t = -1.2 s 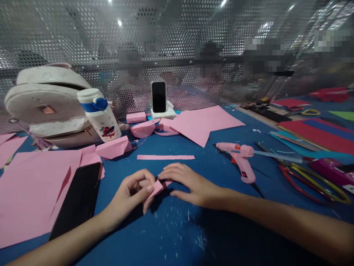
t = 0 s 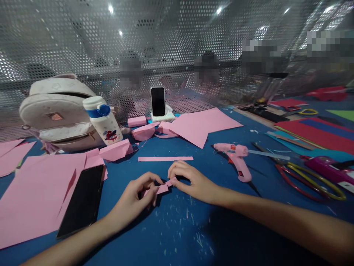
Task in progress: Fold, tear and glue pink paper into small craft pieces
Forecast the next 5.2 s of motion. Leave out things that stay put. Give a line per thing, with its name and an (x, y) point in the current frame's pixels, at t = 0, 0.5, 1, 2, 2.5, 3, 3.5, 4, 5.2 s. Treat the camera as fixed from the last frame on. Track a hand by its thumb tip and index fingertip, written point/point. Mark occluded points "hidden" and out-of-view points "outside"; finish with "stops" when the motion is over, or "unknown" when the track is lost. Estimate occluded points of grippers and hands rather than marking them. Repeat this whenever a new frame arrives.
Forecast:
pink paper strip with folded ends: (163, 188) (165, 187) (164, 176) (162, 174) (153, 170) (152, 170) (167, 191) (165, 188) (165, 187)
left hand: (160, 185)/(163, 186) (159, 186)/(162, 182) (166, 184)/(163, 191) (165, 187)/(167, 187) (166, 185)/(158, 185) (167, 185)/(160, 185) stops
right hand: (171, 179)/(172, 184) (174, 184)/(179, 184) (171, 181)/(170, 179) (165, 187)/(164, 183) (165, 186)/(163, 186) (164, 184)/(164, 187) (167, 184)/(174, 193) (166, 178)/(168, 185) (167, 176)/(169, 187)

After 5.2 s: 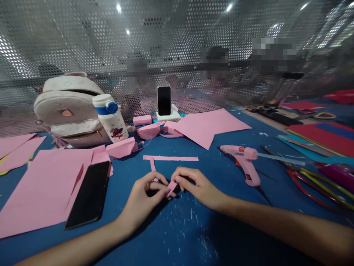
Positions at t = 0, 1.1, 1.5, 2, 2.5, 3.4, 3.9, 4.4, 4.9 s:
left hand: (174, 187)/(167, 185) (185, 252)/(210, 256) (172, 191)/(174, 197) (172, 192)/(174, 200) (175, 197)/(169, 200) (173, 196)/(171, 201) (170, 193)/(172, 200) stops
right hand: (173, 176)/(175, 187) (176, 181)/(167, 171) (176, 178)/(174, 178) (177, 172)/(175, 177) (178, 180)/(174, 184) (173, 189)/(178, 190) (172, 188)/(175, 181) (172, 189)/(172, 184) (172, 189)/(173, 186)

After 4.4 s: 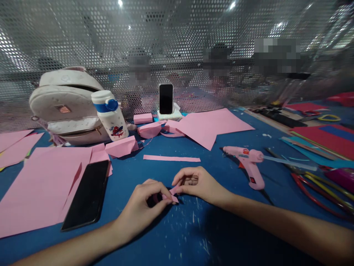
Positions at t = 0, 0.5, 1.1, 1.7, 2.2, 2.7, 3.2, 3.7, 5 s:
pink paper strip with folded ends: (173, 193) (173, 193) (175, 194) (158, 182) (134, 206) (141, 189) (139, 185) (119, 217) (166, 134)
folded pink paper bag: (122, 148) (122, 148) (122, 148) (122, 148) (119, 149) (120, 146) (124, 153) (156, 181) (165, 216)
left hand: (171, 196)/(174, 204) (172, 197)/(175, 205) (172, 199)/(176, 205) (144, 196)/(147, 200) (134, 209)/(137, 206) (132, 199)/(138, 198) (123, 192)/(134, 182) (82, 136)/(85, 125) (158, 133)/(154, 131)
right hand: (174, 192)/(174, 186) (174, 191)/(175, 188) (176, 188)/(175, 187) (174, 173)/(170, 177) (133, 150)/(125, 142) (126, 146)/(132, 141) (142, 143)/(137, 145) (175, 167)/(167, 172) (181, 190)/(173, 193)

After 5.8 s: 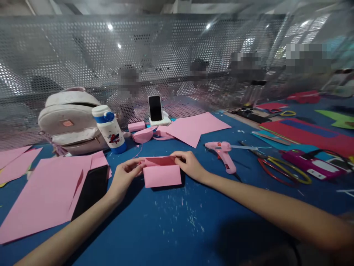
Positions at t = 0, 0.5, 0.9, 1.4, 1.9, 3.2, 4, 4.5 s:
pink paper strip with folded ends: (150, 163) (157, 159) (158, 164) (166, 235) (164, 237) (160, 212) (161, 215) (161, 211)
folded pink paper bag: (162, 173) (160, 175) (152, 180) (135, 207) (148, 213) (154, 201) stops
left hand: (146, 163)/(146, 160) (148, 165)/(147, 156) (143, 162)/(145, 146) (144, 173)/(159, 155) (155, 184)/(172, 180) (153, 225)/(162, 218) (151, 232)/(162, 216) (157, 235)/(162, 213)
right hand: (174, 158)/(168, 163) (174, 161)/(166, 165) (165, 171)/(159, 162) (185, 242)/(164, 263) (175, 187)/(162, 190) (157, 179)/(156, 179) (156, 178)/(156, 182) (158, 178)/(157, 182)

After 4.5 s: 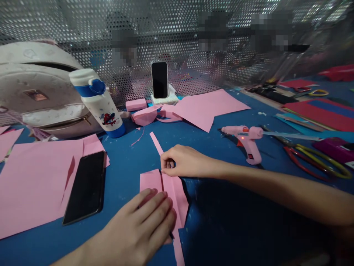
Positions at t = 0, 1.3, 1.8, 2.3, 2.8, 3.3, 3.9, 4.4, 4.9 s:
pink paper strip with folded ends: (174, 211) (174, 211) (173, 213) (173, 213) (173, 213) (173, 215) (173, 215) (173, 218) (174, 218)
left hand: (170, 238)/(175, 213) (165, 222)/(173, 206) (165, 228)/(171, 201) (164, 227)/(170, 197) (165, 225)/(172, 196) (166, 227)/(171, 197) (166, 227)/(172, 197) (164, 226)/(172, 198) (164, 225)/(172, 196)
right hand: (168, 170)/(166, 174) (167, 172)/(166, 175) (167, 175)/(166, 175) (170, 170)/(168, 174) (170, 171)/(169, 173) (172, 169)/(169, 174) (169, 169)/(168, 174) (171, 182)/(180, 180) (171, 181)/(178, 181)

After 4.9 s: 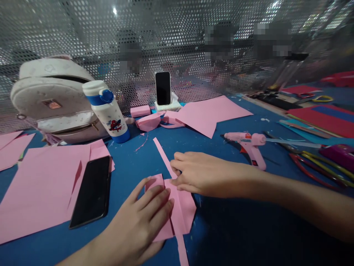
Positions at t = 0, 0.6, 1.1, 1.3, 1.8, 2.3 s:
pink paper strip with folded ends: (178, 225) (180, 237) stops
pink hot glue gun: (249, 143) (249, 143) (244, 142) (231, 147) (175, 174) (173, 172)
right hand: (175, 187)/(182, 187) (258, 175)/(275, 184) (240, 153)/(233, 151) (230, 156)/(220, 163) (183, 190)/(198, 182) (176, 186)/(192, 183)

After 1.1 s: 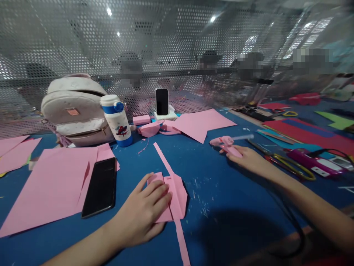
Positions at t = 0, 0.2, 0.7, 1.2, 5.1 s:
pink hot glue gun: (227, 145) (215, 146) (175, 164) (172, 163) hidden
right hand: (224, 153)/(220, 153) (214, 153)/(209, 160) (181, 174)/(191, 173) (175, 172)/(187, 175) unknown

